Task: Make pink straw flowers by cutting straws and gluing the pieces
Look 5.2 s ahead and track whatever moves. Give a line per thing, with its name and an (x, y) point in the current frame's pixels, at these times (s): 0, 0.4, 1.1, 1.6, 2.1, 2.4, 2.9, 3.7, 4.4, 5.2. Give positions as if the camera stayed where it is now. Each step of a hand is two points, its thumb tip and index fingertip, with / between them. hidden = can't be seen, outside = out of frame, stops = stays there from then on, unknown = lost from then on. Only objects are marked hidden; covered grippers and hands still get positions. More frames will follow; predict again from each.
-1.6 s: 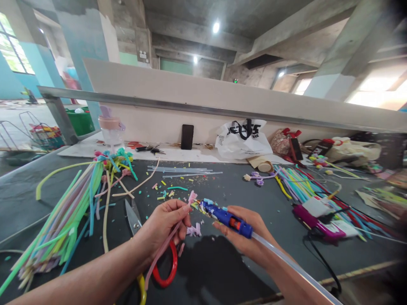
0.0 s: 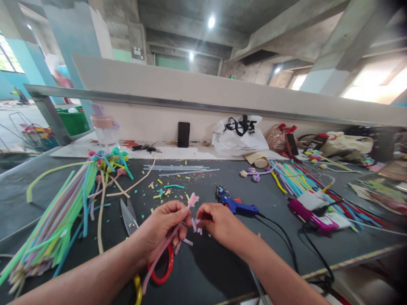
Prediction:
pink straw flower stem: (170, 238) (172, 239) (166, 250) (171, 245) (170, 246) (170, 246) (171, 243) (171, 245) (162, 291) (163, 256)
left hand: (188, 208)/(188, 216) (189, 210)/(189, 216) (195, 218)/(191, 229) (197, 223)/(192, 230) (196, 224)/(192, 231) (196, 228)/(192, 234) (195, 226)/(191, 233) (197, 224)/(195, 228) (204, 234)/(193, 243) (198, 218)/(189, 225)
right hand: (201, 223)/(199, 223) (194, 220)/(199, 216) (207, 214)/(207, 220) (206, 217)/(204, 223) (205, 219)/(202, 224) (202, 221)/(202, 225) (200, 225)/(195, 216) (198, 224)/(196, 225) (209, 239)/(204, 223) (199, 204)/(202, 208)

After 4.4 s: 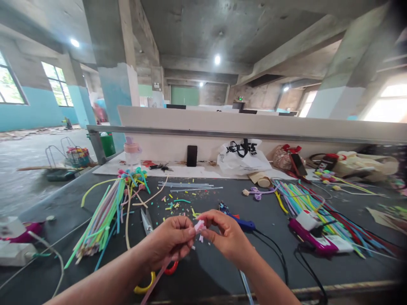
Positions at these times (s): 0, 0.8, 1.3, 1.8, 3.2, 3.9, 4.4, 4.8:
pink straw flower stem: (170, 258) (171, 245) (177, 234) (176, 245) (175, 249) (176, 252) (176, 250) (175, 243)
left hand: (196, 228)/(190, 235) (196, 222)/(190, 227) (196, 215)/(192, 220) (195, 223)/(190, 230) (195, 227)/(193, 235) (195, 232)/(196, 237) (194, 228)/(194, 234) (191, 222)/(190, 227)
right hand: (199, 231)/(197, 222) (196, 211)/(199, 214) (202, 210)/(203, 211) (200, 217)/(201, 220) (198, 223)/(196, 222) (196, 231)/(195, 226) (219, 212)/(215, 202) (242, 233)/(228, 210)

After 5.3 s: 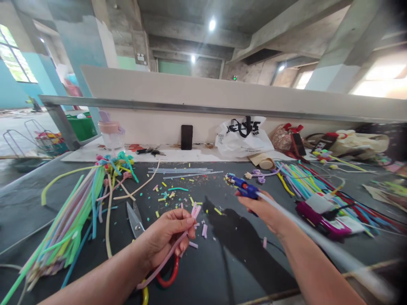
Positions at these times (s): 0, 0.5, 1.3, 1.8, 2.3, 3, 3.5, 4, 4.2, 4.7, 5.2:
pink straw flower stem: (172, 252) (170, 249) (170, 249) (169, 249) (170, 248) (164, 240) (166, 241) (167, 247) (167, 249) (173, 251) (172, 251)
blue hot glue gun: (247, 189) (225, 219) (222, 222) (223, 222) (222, 220) (241, 207) (243, 210) stops
left hand: (194, 219)/(190, 223) (188, 210)/(184, 217) (188, 211)/(184, 217) (188, 210)/(184, 217) (188, 210)/(184, 218) (183, 204)/(179, 211) (186, 207)/(182, 214) (190, 211)/(185, 219) (190, 214)/(188, 223) (193, 216)/(189, 221) (195, 221)/(191, 223)
right hand: (239, 197)/(236, 196) (217, 228)/(224, 233) (215, 230)/(224, 237) (216, 229)/(227, 238) (216, 228)/(224, 236) (252, 217)/(245, 207) (209, 230)/(204, 235) (211, 225)/(204, 234) (209, 228)/(202, 231) (199, 231)/(201, 231) (202, 225)/(202, 222)

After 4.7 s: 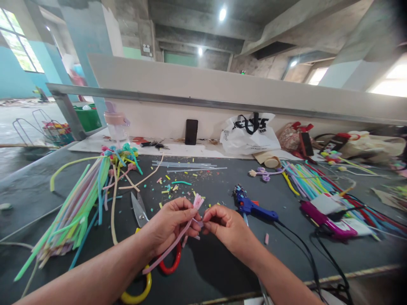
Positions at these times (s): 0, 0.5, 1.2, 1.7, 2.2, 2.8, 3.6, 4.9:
pink straw flower stem: (177, 241) (176, 241) (178, 247) (178, 247) (180, 249) (178, 241) (181, 242) (180, 244)
left hand: (197, 209)/(194, 213) (199, 213)/(195, 216) (208, 225)/(202, 230) (207, 227)/(202, 236) (203, 234)/(201, 240) (204, 216)/(199, 225) (205, 218)/(203, 227) (208, 218)/(202, 230)
right hand: (203, 224)/(205, 223) (206, 218)/(206, 215) (210, 215)/(210, 223) (211, 219)/(212, 226) (216, 221)/(212, 230) (213, 212)/(211, 202) (204, 219)/(205, 217) (204, 221)/(203, 217)

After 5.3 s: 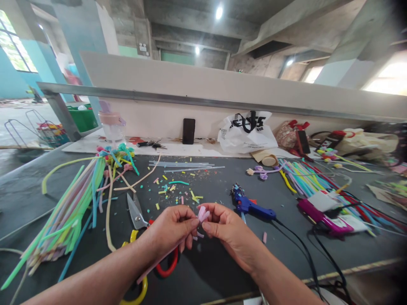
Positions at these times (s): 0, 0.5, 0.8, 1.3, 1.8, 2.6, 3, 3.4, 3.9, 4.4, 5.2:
pink straw flower stem: (176, 247) (176, 247) (187, 234) (215, 215) (207, 221) (205, 212) (205, 210) (207, 219) stops
scissors with red and yellow handles: (141, 226) (141, 226) (141, 226) (141, 226) (124, 224) (130, 219) stops
left hand: (204, 219)/(197, 230) (206, 221)/(198, 233) (197, 208)/(199, 216) (185, 248)/(188, 253) (151, 252)/(147, 263) (219, 202)/(214, 200) (216, 200)/(212, 207) (222, 205)/(217, 203) (219, 202)/(217, 213) (217, 202)/(215, 208) (219, 203)/(219, 209)
right hand: (202, 225)/(200, 211) (202, 223)/(201, 219) (210, 215)/(209, 212) (247, 195)/(239, 190) (234, 199)/(228, 193) (223, 203)/(218, 194) (225, 201)/(220, 189) (226, 199)/(221, 195) (221, 200)/(218, 199) (221, 199)/(218, 199) (225, 196)/(218, 193)

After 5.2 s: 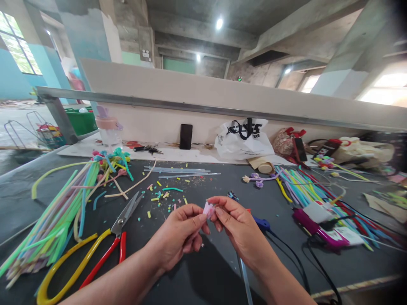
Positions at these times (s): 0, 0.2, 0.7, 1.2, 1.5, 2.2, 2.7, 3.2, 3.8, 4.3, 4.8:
pink straw flower stem: (194, 233) (188, 244) (186, 245) (186, 247) (185, 249) (184, 250) (184, 238) (183, 233) (183, 234) (180, 228) (180, 229)
blue hot glue gun: (249, 217) (249, 217) (249, 217) (249, 217) (249, 217) (249, 217) (249, 217) (236, 207) (235, 202) (225, 222) (225, 223)
left hand: (208, 214)/(208, 220) (205, 213)/(205, 219) (204, 215)/(204, 219) (204, 213)/(205, 219) (206, 217)/(204, 225) (205, 215)/(203, 227) (198, 208)/(196, 216) (193, 205)/(193, 210) (194, 204)/(193, 211) (190, 199)/(187, 208) (191, 200)/(189, 208)
right hand: (215, 207)/(208, 203) (214, 211)/(209, 200) (210, 216)/(208, 202) (210, 217)/(207, 201) (208, 217)/(205, 207) (208, 216)/(207, 210) (242, 204)/(238, 190) (247, 217)/(240, 201) (228, 209)/(223, 209) (214, 226)/(220, 231) (212, 225)/(219, 233)

